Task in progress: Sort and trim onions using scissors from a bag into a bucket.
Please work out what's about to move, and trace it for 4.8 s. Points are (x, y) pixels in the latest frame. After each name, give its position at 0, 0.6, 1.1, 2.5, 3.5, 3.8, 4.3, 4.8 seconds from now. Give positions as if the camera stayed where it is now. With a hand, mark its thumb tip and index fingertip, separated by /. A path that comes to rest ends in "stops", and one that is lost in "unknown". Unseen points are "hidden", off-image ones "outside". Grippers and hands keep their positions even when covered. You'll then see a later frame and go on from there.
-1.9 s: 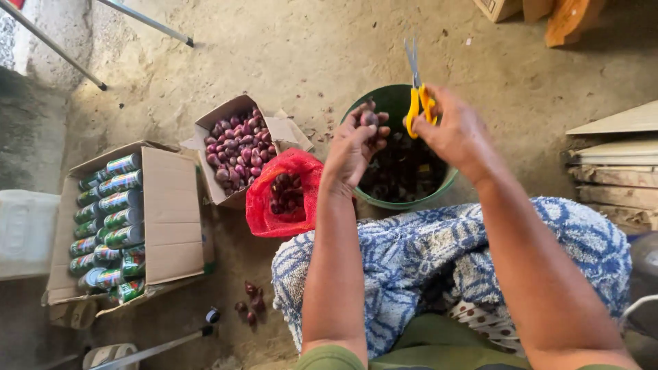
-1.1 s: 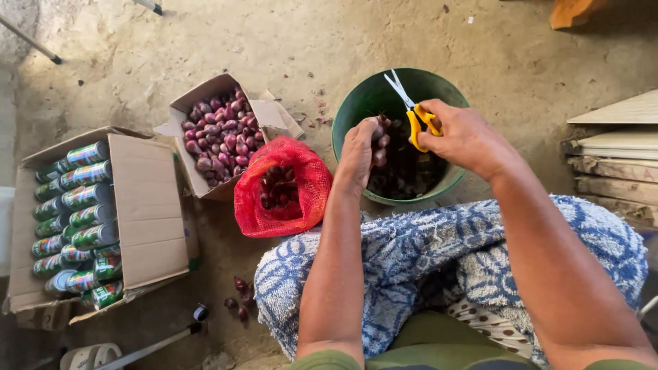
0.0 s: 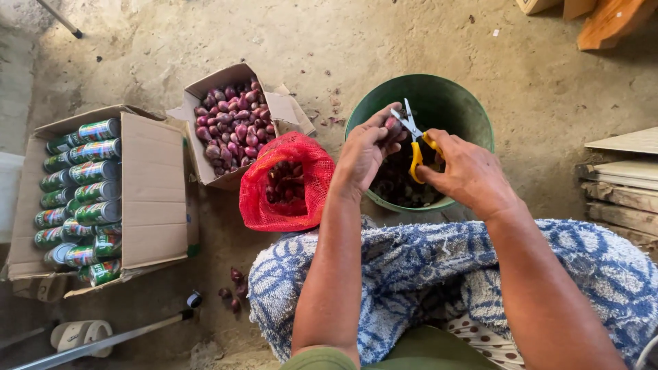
right hand: (419, 173)/(430, 133) (414, 181)/(427, 136) (416, 173)/(409, 156) (414, 167)/(409, 163) (409, 172)/(410, 159) (409, 173)/(408, 162) (407, 172)/(417, 151) (410, 176)/(426, 142)

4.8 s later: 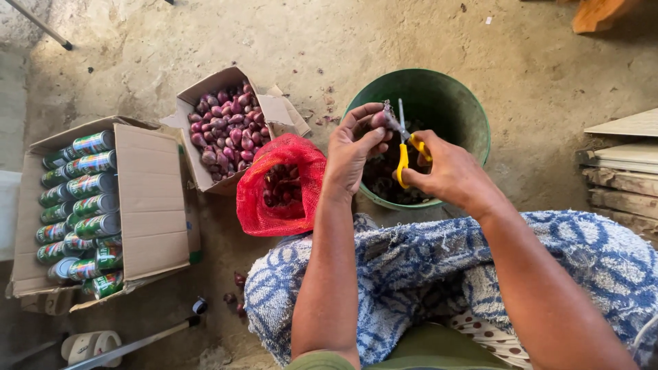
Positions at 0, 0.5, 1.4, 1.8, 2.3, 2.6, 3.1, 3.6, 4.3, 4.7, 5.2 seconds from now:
yellow-handled scissors: (406, 140) (405, 141) (404, 139) (411, 134) (400, 137) (402, 139) (399, 140) (404, 137) (414, 132) (405, 134) (391, 146)
small red onion: (381, 120) (377, 120) (375, 118) (373, 117) (374, 120) (376, 119) (374, 122) (376, 119) (374, 117) (362, 113) (362, 111)
left hand: (381, 130)/(379, 109) (376, 127)/(371, 102) (376, 127)/(373, 107) (373, 127)/(367, 103) (377, 133)/(371, 108) (377, 131)/(370, 107) (376, 134)/(371, 109) (372, 125)/(373, 105) (365, 121)/(371, 110) (355, 119)/(359, 102) (362, 124)/(352, 99)
right hand: (402, 174)/(417, 138) (407, 168)/(410, 142) (406, 168)/(412, 135) (407, 159)/(401, 153) (400, 172)/(410, 134) (403, 164)/(398, 149) (398, 173)/(407, 137) (398, 172)/(411, 135) (406, 167)/(423, 135) (405, 166)/(414, 130) (388, 180)/(398, 143)

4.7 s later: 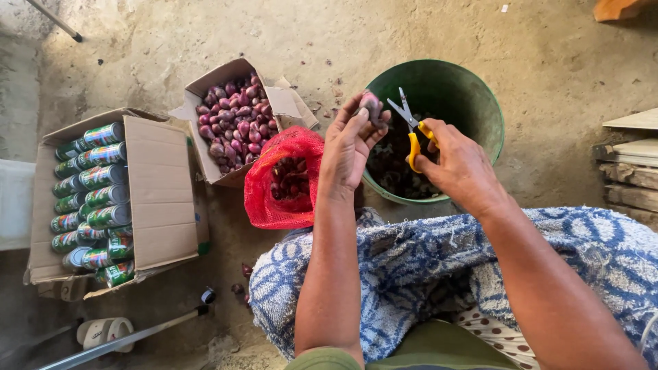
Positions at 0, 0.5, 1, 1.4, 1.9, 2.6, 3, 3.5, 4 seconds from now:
yellow-handled scissors: (414, 126) (400, 138) (399, 136) (420, 117) (411, 138) (405, 133) stops
small red onion: (370, 105) (370, 103) (375, 111) (367, 116) (375, 115) (383, 115) stops
left hand: (363, 111)/(367, 93) (370, 116)/(359, 90) (365, 109)/(369, 97) (353, 107)/(371, 104) (374, 117)/(374, 99) (384, 124)/(380, 101) stops
right hand: (413, 160)/(424, 122) (396, 173)/(407, 136) (402, 160)/(394, 144) (417, 143)/(411, 129) (411, 171)/(419, 140) (404, 156)/(398, 150) stops

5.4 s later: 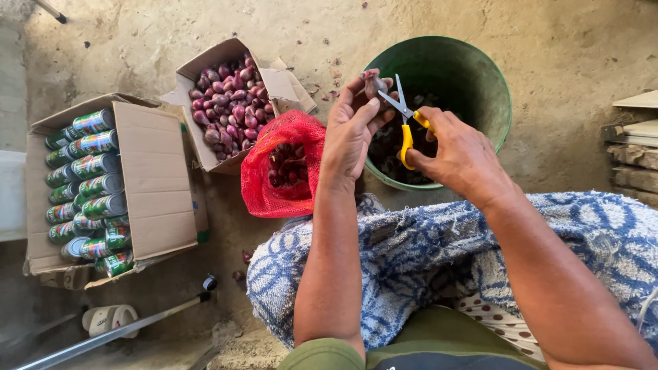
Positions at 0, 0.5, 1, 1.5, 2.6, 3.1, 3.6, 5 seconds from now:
yellow-handled scissors: (407, 116) (423, 99) (410, 106) (421, 101) (435, 90) (428, 91) (424, 94) (424, 94)
small red onion: (374, 87) (373, 92) (376, 93) (374, 91) (369, 88) (371, 104) (370, 110) (360, 117)
left hand: (374, 101)/(372, 72) (380, 106)/(373, 74) (379, 105)/(372, 74) (377, 103)/(370, 75) (364, 97)/(364, 73) (357, 95)/(380, 97) (360, 94)/(381, 105) (347, 98)/(366, 98)
right hand: (409, 156)/(422, 111) (417, 137)/(431, 99) (416, 133)/(424, 97) (422, 127)/(433, 91) (423, 127)/(444, 85) (425, 130)/(436, 87) (421, 132)/(431, 95) (421, 132)/(430, 96)

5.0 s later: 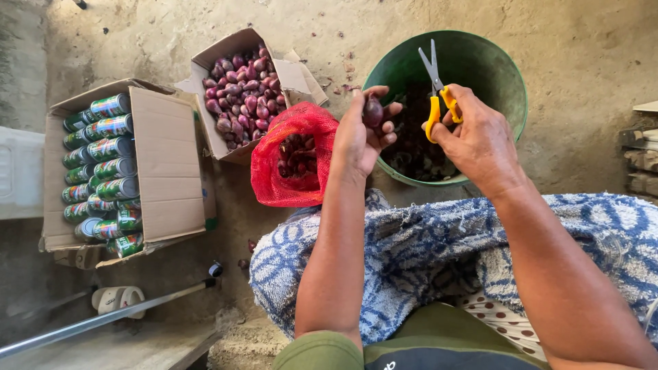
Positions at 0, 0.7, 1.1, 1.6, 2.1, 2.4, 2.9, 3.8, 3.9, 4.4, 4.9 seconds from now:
yellow-handled scissors: (438, 89) (435, 91) (417, 111) (417, 110) (407, 125) (425, 107) (407, 127) (405, 127) (405, 128) (422, 109) (409, 120)
small red onion: (372, 111) (379, 109) (374, 108) (378, 111) (373, 108) (377, 108) (373, 105) (371, 102) (372, 103) (374, 104) (376, 96)
left hand: (359, 91)/(379, 92) (370, 88)/(395, 95) (361, 88)/(389, 96) (363, 89)/(383, 101) (364, 91)/(377, 101) (367, 90)/(388, 105) (356, 86)/(382, 101) (349, 87)/(380, 95) (354, 87)/(378, 98) (364, 91)/(384, 94) (358, 93)/(381, 73)
right hand: (434, 128)/(444, 92) (433, 128)/(443, 92) (419, 148)/(427, 104) (423, 139)/(427, 106) (412, 164)/(416, 118) (430, 138)/(437, 106) (410, 166)/(417, 122) (407, 161)/(412, 129) (410, 158)/(411, 130) (422, 142)/(425, 115) (419, 156)/(423, 109)

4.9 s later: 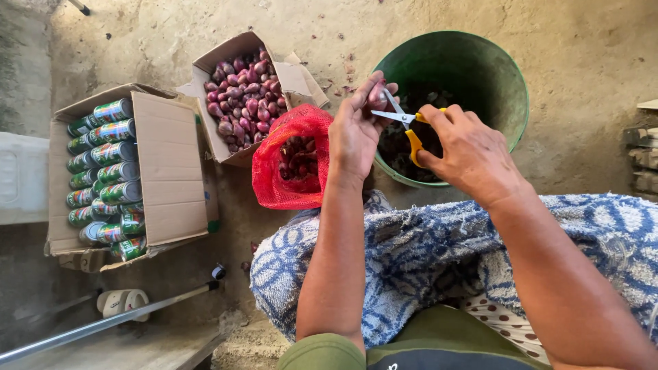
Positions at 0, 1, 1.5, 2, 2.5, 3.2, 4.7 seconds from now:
yellow-handled scissors: (409, 121) (429, 100) (409, 113) (424, 102) (438, 95) (455, 89) (444, 88)
small red onion: (376, 98) (380, 95) (374, 88) (375, 91) (375, 95) (280, 105) hidden
left hand: (358, 94)/(380, 75) (376, 97)/(377, 78) (376, 98)/(368, 74) (372, 96)/(367, 73) (367, 96)/(375, 75) (266, 108)/(281, 106) (314, 177)/(309, 178)
right hand: (420, 157)/(423, 110) (423, 132)/(435, 102) (412, 147)/(421, 108) (426, 135)/(419, 111) (438, 131)/(448, 93) (446, 123)/(453, 87) (438, 126)/(445, 90)

